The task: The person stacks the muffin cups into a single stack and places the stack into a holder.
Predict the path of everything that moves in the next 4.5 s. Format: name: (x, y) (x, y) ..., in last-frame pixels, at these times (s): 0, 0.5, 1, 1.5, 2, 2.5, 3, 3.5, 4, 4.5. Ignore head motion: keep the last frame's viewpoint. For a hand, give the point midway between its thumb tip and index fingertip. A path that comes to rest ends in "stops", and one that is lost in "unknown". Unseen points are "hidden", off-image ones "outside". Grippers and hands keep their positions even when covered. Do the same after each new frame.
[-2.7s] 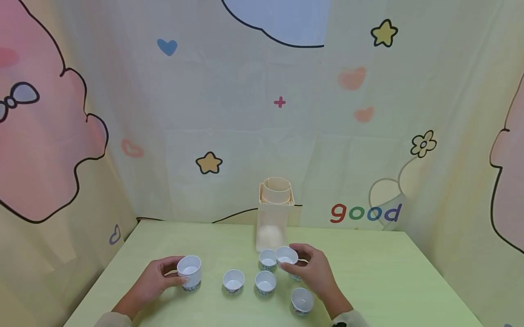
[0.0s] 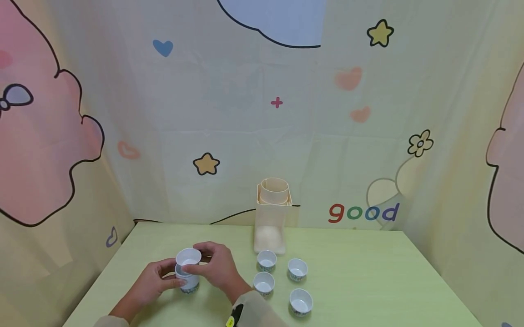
right hand: (196, 251) (193, 255) (195, 259) (196, 259) (214, 255) (239, 257) (273, 269) (291, 278) (295, 286) (297, 290)

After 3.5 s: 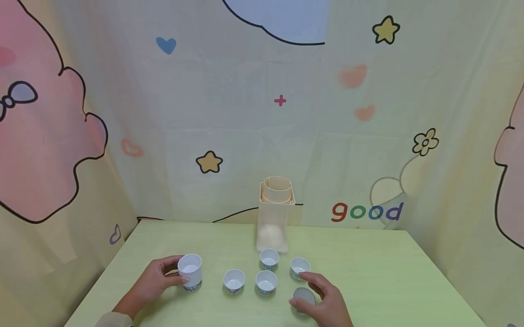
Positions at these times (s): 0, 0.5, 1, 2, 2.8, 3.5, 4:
white patterned muffin cup: (304, 300) (304, 300) (304, 301) (305, 299) (294, 290) (276, 282) (264, 278)
right hand: (294, 277) (298, 284) (300, 289) (301, 288) (290, 279) (275, 270) (265, 266)

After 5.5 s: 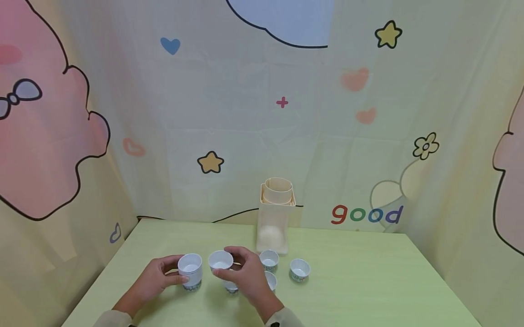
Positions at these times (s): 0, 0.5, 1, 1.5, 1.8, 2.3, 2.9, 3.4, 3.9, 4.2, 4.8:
white patterned muffin cup: (221, 263) (205, 258) (195, 254) (189, 255) (190, 260) (190, 264) stops
right hand: (225, 253) (209, 248) (201, 245) (196, 245) (197, 250) (197, 255) (197, 256) (209, 254) (246, 252) (270, 251) (298, 255)

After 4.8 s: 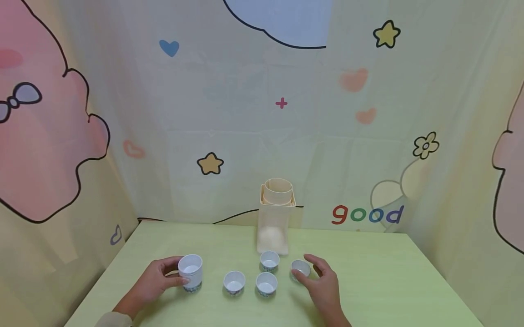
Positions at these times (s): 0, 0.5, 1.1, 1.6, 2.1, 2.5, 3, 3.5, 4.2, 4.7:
white patterned muffin cup: (300, 270) (300, 270) (301, 270) (301, 270) (301, 273) (298, 274) (286, 272) (268, 271) (237, 270) (219, 262)
right hand: (299, 255) (302, 260) (300, 260) (299, 261) (299, 264) (295, 264) (284, 261) (268, 260) (241, 260) (224, 251)

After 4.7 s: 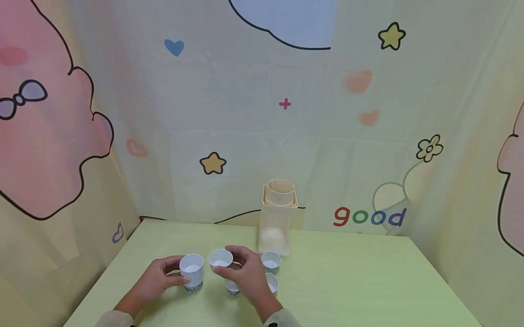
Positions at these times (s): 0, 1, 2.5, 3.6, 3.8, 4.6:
white patterned muffin cup: (220, 262) (194, 255) (192, 265) stops
right hand: (225, 251) (201, 245) (201, 255) (255, 253) (264, 256) (272, 272)

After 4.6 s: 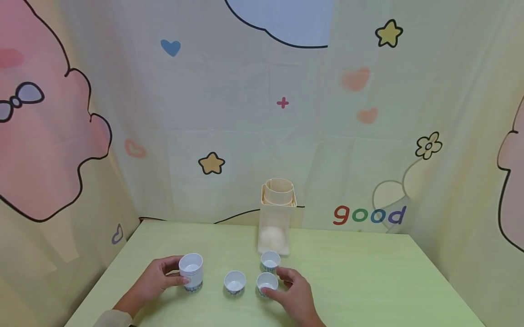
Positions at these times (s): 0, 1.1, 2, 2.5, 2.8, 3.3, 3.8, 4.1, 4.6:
white patterned muffin cup: (267, 285) (267, 285) (262, 280) (252, 274) (243, 269) (224, 260) (207, 256) (200, 255) (191, 258)
right hand: (271, 272) (268, 275) (263, 270) (254, 263) (245, 260) (228, 250) (212, 247) (205, 245) (196, 247)

